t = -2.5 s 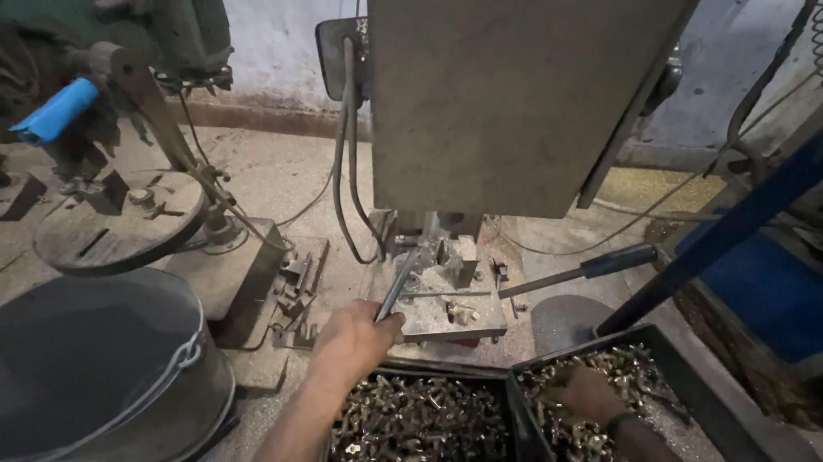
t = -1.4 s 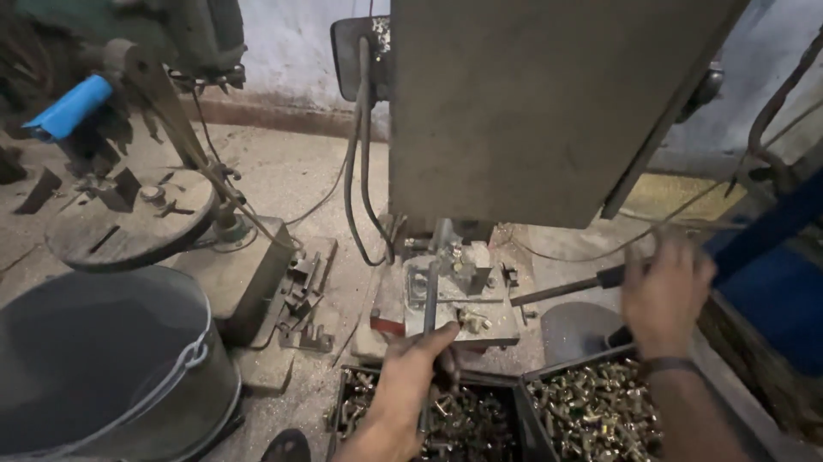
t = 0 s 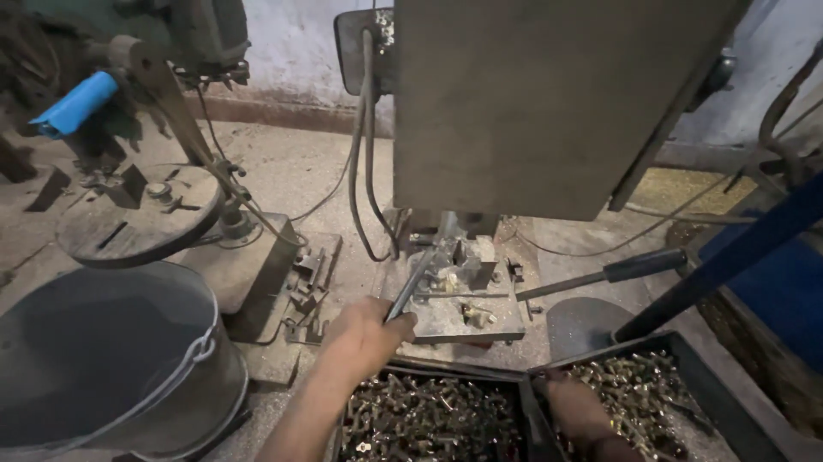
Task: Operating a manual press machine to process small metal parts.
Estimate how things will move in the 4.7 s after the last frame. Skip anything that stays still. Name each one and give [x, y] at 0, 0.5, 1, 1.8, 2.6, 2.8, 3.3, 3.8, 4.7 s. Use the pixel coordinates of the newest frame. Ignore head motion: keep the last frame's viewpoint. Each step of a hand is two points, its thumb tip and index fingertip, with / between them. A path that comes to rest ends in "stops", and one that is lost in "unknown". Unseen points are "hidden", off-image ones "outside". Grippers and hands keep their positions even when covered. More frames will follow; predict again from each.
steel rod clamp lever: [401, 300] [407, 298] [402, 301] [431, 321] [420, 316] [401, 301] [406, 302] [437, 332] [436, 323]
press lever with black grip: [602, 276] [602, 276] [602, 276] [596, 300] [603, 275] [603, 275] [603, 275] [603, 275] [601, 310]
small brass fitting: hidden [536, 313] [460, 251] [462, 249] [462, 249] [462, 249] hidden hidden hidden
small brass fitting: hidden hidden hidden hidden hidden hidden [485, 313] [465, 259] [463, 311]
left hand: [411, 318]/[398, 330] [414, 318]/[394, 325] [413, 320]/[388, 329] [452, 324]/[456, 342] [433, 335]/[410, 354] [409, 321]/[395, 333] [413, 321]/[394, 328] [463, 362]/[443, 382] [456, 325]/[457, 342]
right hand: [552, 400]/[538, 386] [532, 324]/[536, 316] [456, 275]/[459, 262] [628, 290]/[638, 280] [565, 394]/[558, 374] [559, 395]/[541, 371] [495, 343]/[505, 343] [469, 278]/[490, 275] [621, 296]/[627, 291]

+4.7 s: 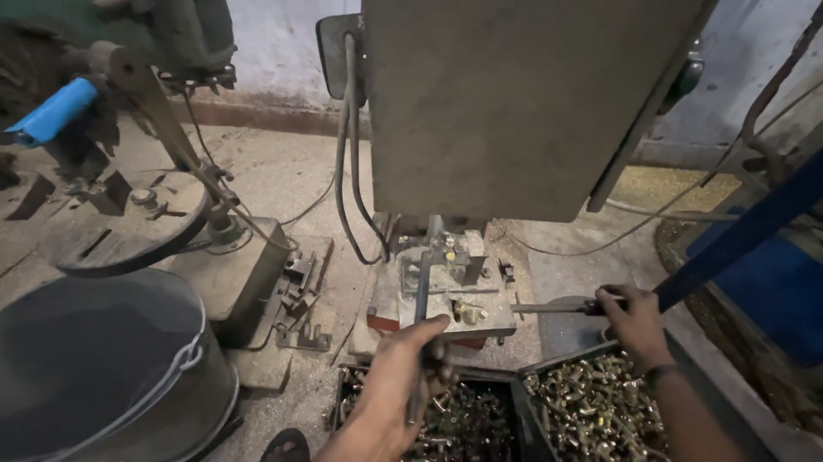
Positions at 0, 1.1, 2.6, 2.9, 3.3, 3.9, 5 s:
steel rod clamp lever: [419, 323] [389, 302] [416, 326] [414, 324] [416, 324] [391, 299] [399, 323]
press lever with black grip: [585, 307] [586, 272] [583, 281] [580, 299] [585, 300] [582, 273] [582, 273]
left hand: [439, 325]/[440, 341] [398, 323]/[382, 328] [437, 324]/[433, 350] [434, 328]/[435, 343] [436, 324]/[439, 338] [400, 318]/[384, 319] [420, 350]/[397, 359]
right hand: [604, 292]/[610, 287] [550, 397]/[548, 384] [621, 252]/[637, 238] [618, 284]/[623, 274] [630, 284]/[639, 279] [550, 422]/[552, 417] [444, 284]/[456, 275]

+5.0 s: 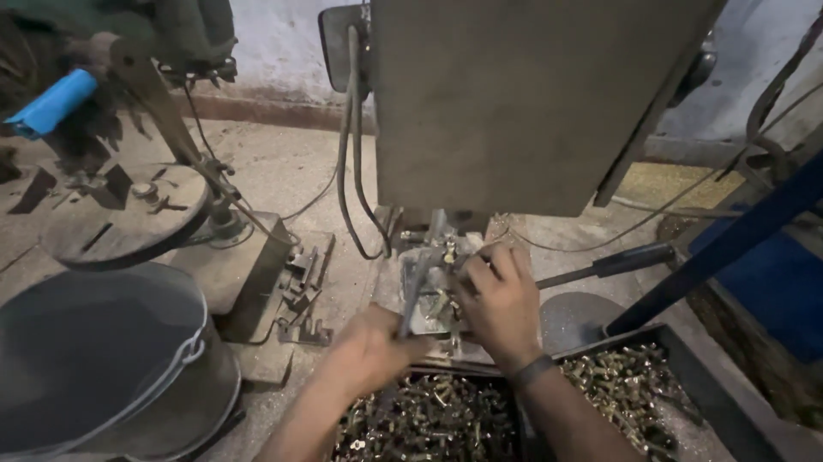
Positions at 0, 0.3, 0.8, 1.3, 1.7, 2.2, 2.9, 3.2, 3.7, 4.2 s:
steel rod clamp lever: [406, 321] [425, 326] [422, 321] [422, 323] [397, 300] [400, 304] [416, 330] [424, 326] [426, 324] [418, 324]
press lever with black grip: [592, 271] [592, 271] [588, 303] [596, 290] [593, 272] [593, 272] [593, 272] [592, 290] [593, 308] [587, 275]
small brass fitting: hidden hidden hidden hidden hidden [538, 305] [451, 253] stops
left hand: [428, 348]/[404, 357] [449, 328]/[448, 352] [442, 324]/[443, 345] [442, 333]/[427, 350] [404, 322]/[382, 323] [410, 323]/[389, 328] [448, 340]/[435, 357] [445, 323]/[442, 348] [449, 323]/[450, 340] [442, 342]/[433, 352]
right hand: [453, 282]/[466, 273] [586, 227]/[619, 220] [613, 289]/[627, 277] [675, 281]/[674, 282] [579, 414]/[580, 412] [545, 319]/[555, 314] [487, 259]/[492, 246] [625, 263]/[640, 248] [624, 292]/[627, 291] [622, 340]/[610, 339]

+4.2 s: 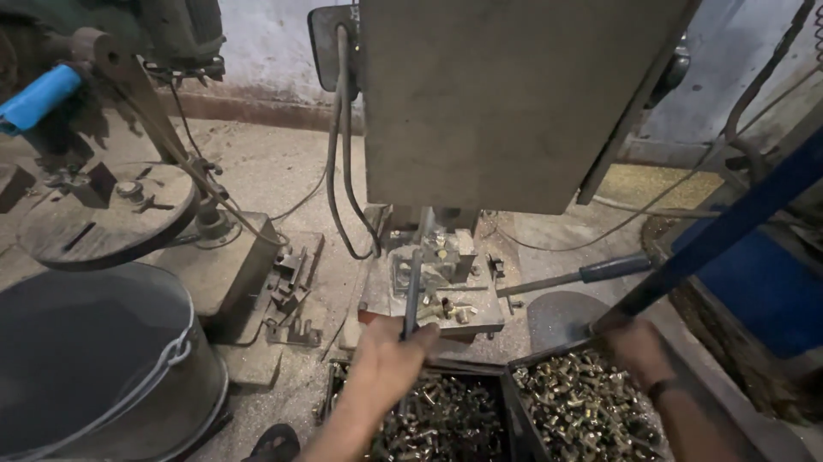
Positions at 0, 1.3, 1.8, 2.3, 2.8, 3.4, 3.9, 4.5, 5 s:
steel rod clamp lever: [410, 322] [401, 332] [410, 329] [413, 321] [415, 320] [381, 300] [378, 300] [415, 330] [413, 322]
press lever with black grip: [579, 276] [579, 276] [579, 276] [578, 286] [579, 300] [580, 271] [580, 271] [580, 271] [581, 293]
small brass fitting: hidden [456, 290] [434, 251] [442, 248] [442, 248] [442, 248] hidden hidden hidden
small brass fitting: hidden hidden hidden hidden hidden hidden [521, 357] [443, 256] [446, 250]
left hand: [434, 340]/[426, 350] [445, 304]/[433, 306] [428, 371]/[417, 363] [436, 314]/[434, 343] [438, 313]/[441, 342] [391, 318]/[375, 316] [386, 321]/[370, 321] [432, 338]/[414, 351] [434, 320]/[437, 342]
right hand: [613, 336]/[600, 336] [467, 303]/[463, 281] [441, 277]/[442, 270] [613, 266]/[620, 259] [616, 282]/[625, 282] [565, 398]/[560, 394] [523, 365]/[520, 356] [456, 263]/[468, 253] [622, 276]/[633, 271]

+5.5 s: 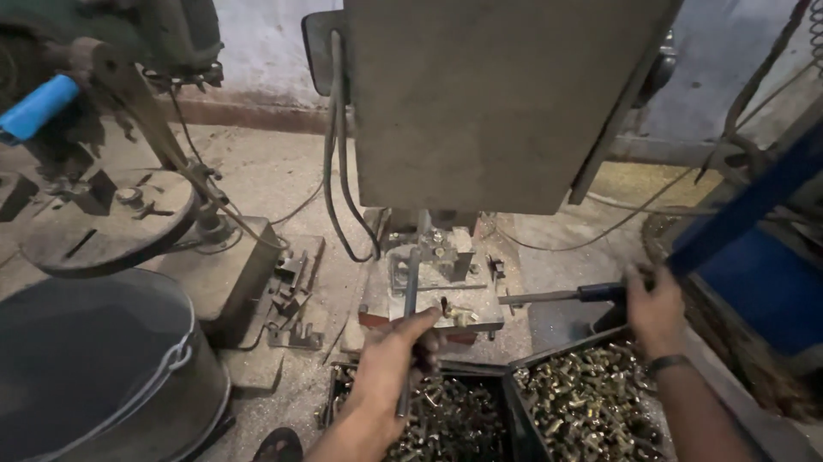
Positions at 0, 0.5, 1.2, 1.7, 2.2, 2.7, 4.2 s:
steel rod clamp lever: [409, 321] [407, 313] [385, 301] [409, 330] [412, 321] [414, 320] [384, 297]
press lever with black grip: [577, 294] [577, 265] [577, 265] [577, 265] [578, 293] [583, 293] [578, 267]
small brass fitting: hidden hidden [470, 297] [439, 250] [439, 250] [439, 250] hidden
left hand: [433, 316]/[435, 336] [423, 330]/[405, 345] [396, 319]/[378, 325] [441, 342]/[434, 366] [433, 321]/[435, 340] [434, 319]/[444, 328] [392, 314]/[378, 319]
right hand: [628, 270]/[637, 274] [587, 444]/[579, 431] [475, 306]/[483, 295] [488, 241]/[493, 238] [593, 285]/[591, 270] [620, 274]/[628, 265] [556, 419]/[552, 411]

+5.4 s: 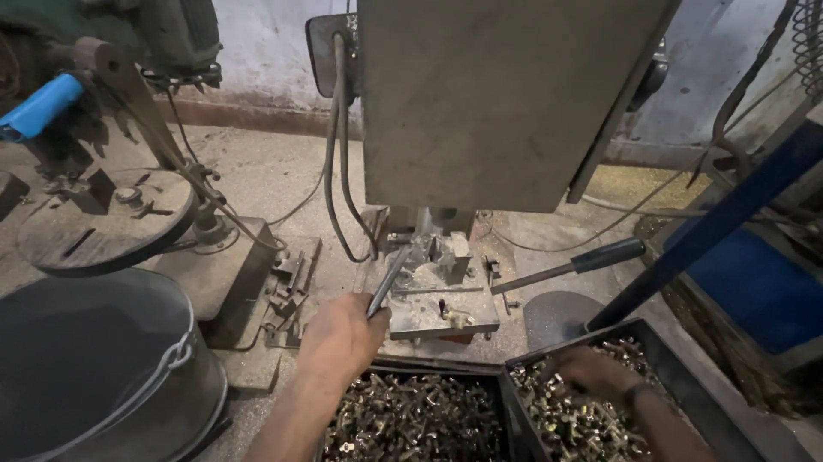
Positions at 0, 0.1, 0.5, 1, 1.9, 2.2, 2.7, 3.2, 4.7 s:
steel rod clamp lever: [379, 296] [378, 297] [377, 299] [409, 326] [411, 317] [406, 319] [377, 296] [380, 299] [408, 320]
press lever with black grip: [570, 267] [570, 267] [570, 267] [570, 267] [572, 294] [568, 269] [568, 269] [568, 269] [571, 291]
small brass fitting: hidden hidden [435, 280] [435, 249] [435, 249] [435, 249] [435, 249] hidden hidden
small brass fitting: hidden hidden hidden hidden hidden hidden hidden [475, 287] [436, 249]
left hand: [386, 317]/[374, 326] [384, 316]/[372, 327] [385, 314]/[371, 322] [434, 333]/[443, 343] [432, 314]/[436, 329] [426, 325]/[432, 345] [386, 312]/[374, 318] [389, 317]/[373, 320] [428, 317]/[436, 335]
right hand: [563, 384]/[540, 379] [571, 373]/[555, 363] [448, 302]/[447, 296] [474, 259]/[487, 251] [607, 281]/[608, 280] [599, 303]/[601, 308] [534, 408]/[531, 395] [473, 303]/[473, 270] [617, 261]/[622, 257]

